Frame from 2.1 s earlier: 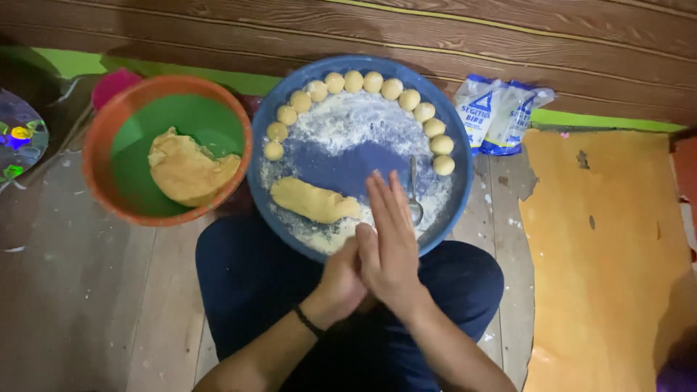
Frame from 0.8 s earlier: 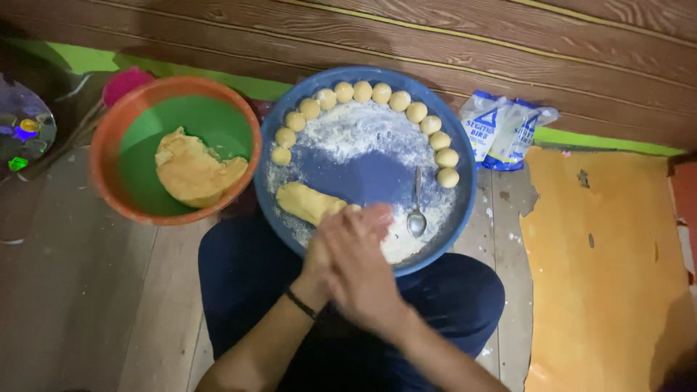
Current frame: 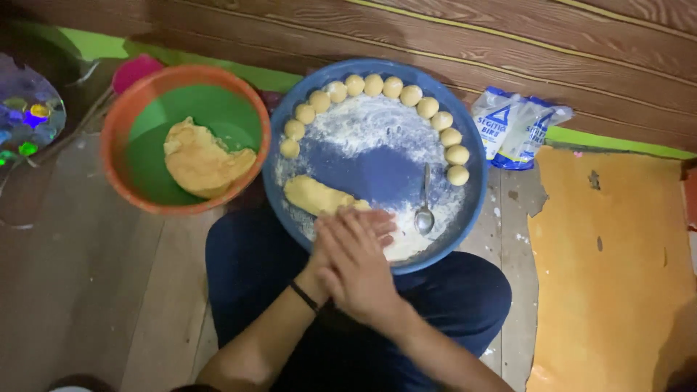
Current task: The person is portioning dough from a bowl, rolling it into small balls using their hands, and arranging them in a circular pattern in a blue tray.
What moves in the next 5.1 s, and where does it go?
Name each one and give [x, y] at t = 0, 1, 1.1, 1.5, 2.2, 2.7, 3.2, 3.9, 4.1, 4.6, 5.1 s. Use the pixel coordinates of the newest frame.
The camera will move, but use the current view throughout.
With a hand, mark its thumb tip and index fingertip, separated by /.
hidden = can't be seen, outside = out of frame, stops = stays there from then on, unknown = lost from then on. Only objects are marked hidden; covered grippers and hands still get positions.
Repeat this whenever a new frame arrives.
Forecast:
small yellow dough ball: hidden [322, 159] [315, 152] [317, 141] [263, 172] [266, 171] [269, 174] [273, 173] stops
left hand: [332, 209]/[380, 211] [281, 177]/[282, 162] [286, 179]/[287, 165] [291, 177]/[290, 166] [274, 166]/[267, 156] [274, 167]/[270, 158] [280, 169]/[274, 160] [282, 167]/[277, 159] [282, 166]/[276, 157] [285, 168]/[278, 160] [287, 167]/[281, 161]
right hand: [314, 269]/[316, 223] [319, 166]/[322, 142] [311, 161]/[315, 138] [309, 151]/[318, 127] [320, 148]/[333, 120] [313, 169]/[298, 151] [319, 141]/[315, 121] [354, 114]/[366, 97] [318, 152]/[311, 132] [377, 163]/[396, 142] [308, 166]/[315, 150]

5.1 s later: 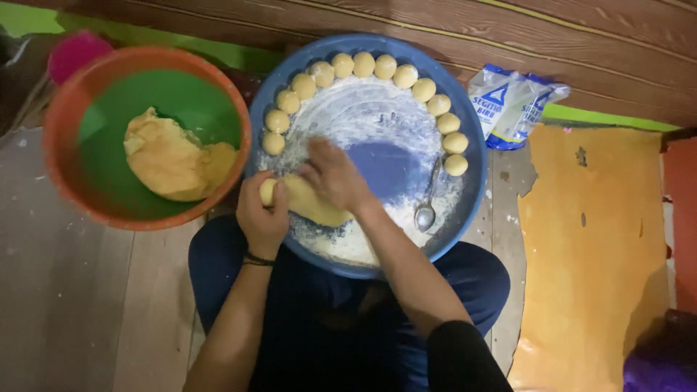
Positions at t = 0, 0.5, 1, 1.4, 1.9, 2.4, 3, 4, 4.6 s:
small yellow dough ball: [269, 192] [266, 187] [268, 189] [267, 190] [271, 194] [273, 191] [277, 193] [282, 199] [326, 212]
left hand: [279, 181]/[271, 172] [277, 178]/[269, 170] [276, 180]/[271, 172] [276, 182]/[271, 172] [283, 184]/[277, 176] [283, 181]/[279, 175] [286, 183]/[280, 174] [292, 187]/[289, 183] [323, 185]/[335, 172]
right hand: [300, 170]/[305, 149] [390, 124]/[401, 108] [321, 113]/[323, 89] [320, 166]/[314, 151] [356, 164]/[363, 142] [384, 111]/[390, 97] [341, 152]/[356, 130] [417, 203]/[425, 176] [374, 211]/[379, 174]

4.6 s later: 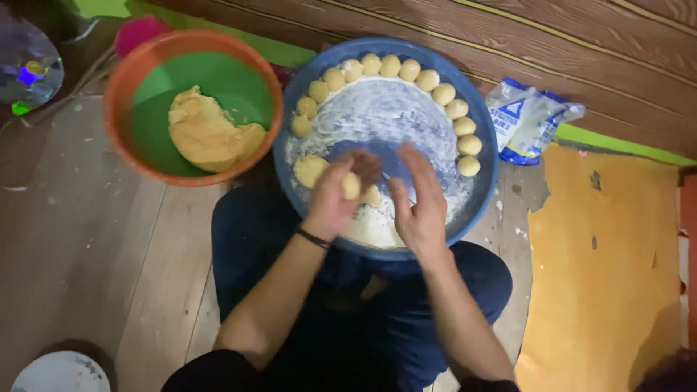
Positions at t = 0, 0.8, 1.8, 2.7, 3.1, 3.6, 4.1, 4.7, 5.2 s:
small yellow dough ball: [350, 186] hidden [325, 132] [338, 117] [344, 101] [346, 96] [395, 84] stops
long yellow dough log: [317, 173] [317, 173] [317, 173] [317, 173] [317, 173] [317, 173] [317, 173] [317, 173] [340, 178]
left hand: [349, 161]/[362, 151] [362, 182]/[372, 183] [325, 168]/[332, 162] [330, 171]/[336, 164] [333, 169]/[341, 164] [333, 170]/[339, 165] [336, 172]/[343, 167] [340, 170]/[346, 166] [373, 200]/[369, 171]
right hand: [393, 180]/[401, 149] [351, 173]/[355, 143] [317, 145]/[321, 119] [332, 126]/[334, 103] [339, 106]/[342, 88] [341, 100]/[344, 84] [391, 90]/[399, 73] [371, 127]/[375, 106] [376, 195]/[374, 174]

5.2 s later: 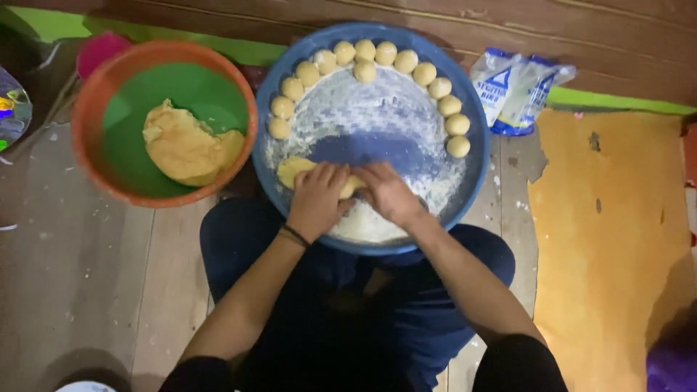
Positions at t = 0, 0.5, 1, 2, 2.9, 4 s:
long yellow dough log: [320, 177] [337, 174] [334, 169] [328, 172] [325, 175] [336, 181]
metal spoon: hidden hidden [383, 174] [366, 173] [368, 175] [431, 184]
small yellow dough piece: hidden hidden hidden [375, 163] [375, 163] [405, 169]
left hand: [355, 197]/[348, 168] [364, 181]/[354, 166] [360, 172]/[353, 162] [355, 166]/[349, 163] [359, 167]/[347, 164] [362, 192]/[360, 179]
right hand: [359, 191]/[353, 170] [401, 195]/[403, 186] [397, 188]/[387, 174] [375, 197]/[374, 188] [381, 201]/[379, 193] [393, 178]/[397, 169]

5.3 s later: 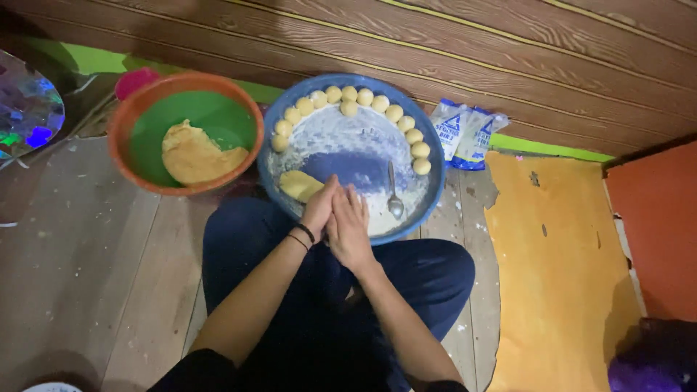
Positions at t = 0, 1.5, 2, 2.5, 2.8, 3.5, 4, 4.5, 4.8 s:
left hand: [335, 175]/[342, 185] [313, 175]/[328, 178] [324, 179]/[340, 182] [320, 183]/[336, 183] [315, 180]/[331, 179] [313, 177]/[331, 176] [316, 177]/[332, 177] stops
right hand: [330, 214]/[334, 188] [357, 150]/[359, 166] [334, 162]/[336, 181] [349, 146]/[343, 163] [361, 142]/[358, 157] [338, 148]/[339, 162] [326, 150]/[330, 166] [335, 132]/[338, 148] [338, 144]/[337, 152]

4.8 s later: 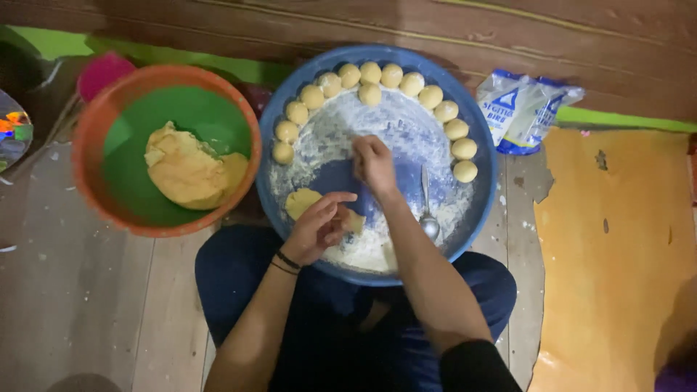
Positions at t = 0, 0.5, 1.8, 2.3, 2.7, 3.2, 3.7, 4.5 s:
long yellow dough log: [316, 208] [316, 208] [316, 208] [316, 208] [316, 208] [316, 208] [316, 208] [330, 207]
small yellow dough piece: hidden [370, 166] [381, 177] [381, 166] [378, 169] [381, 175] [383, 167] [379, 169]
left hand: [334, 202]/[351, 195] [351, 199]/[358, 191] [379, 179]/[372, 179] [373, 161]/[370, 164] [380, 170]/[368, 166] [372, 169]/[368, 167] [374, 163]/[368, 157] [364, 168]/[364, 161]
right hand: [357, 140]/[357, 149] [370, 182]/[372, 179] [384, 184]/[383, 178] [386, 176]/[383, 166] [386, 176]/[382, 166] [388, 180]/[382, 171] [377, 195]/[371, 179] [371, 216]/[370, 210]

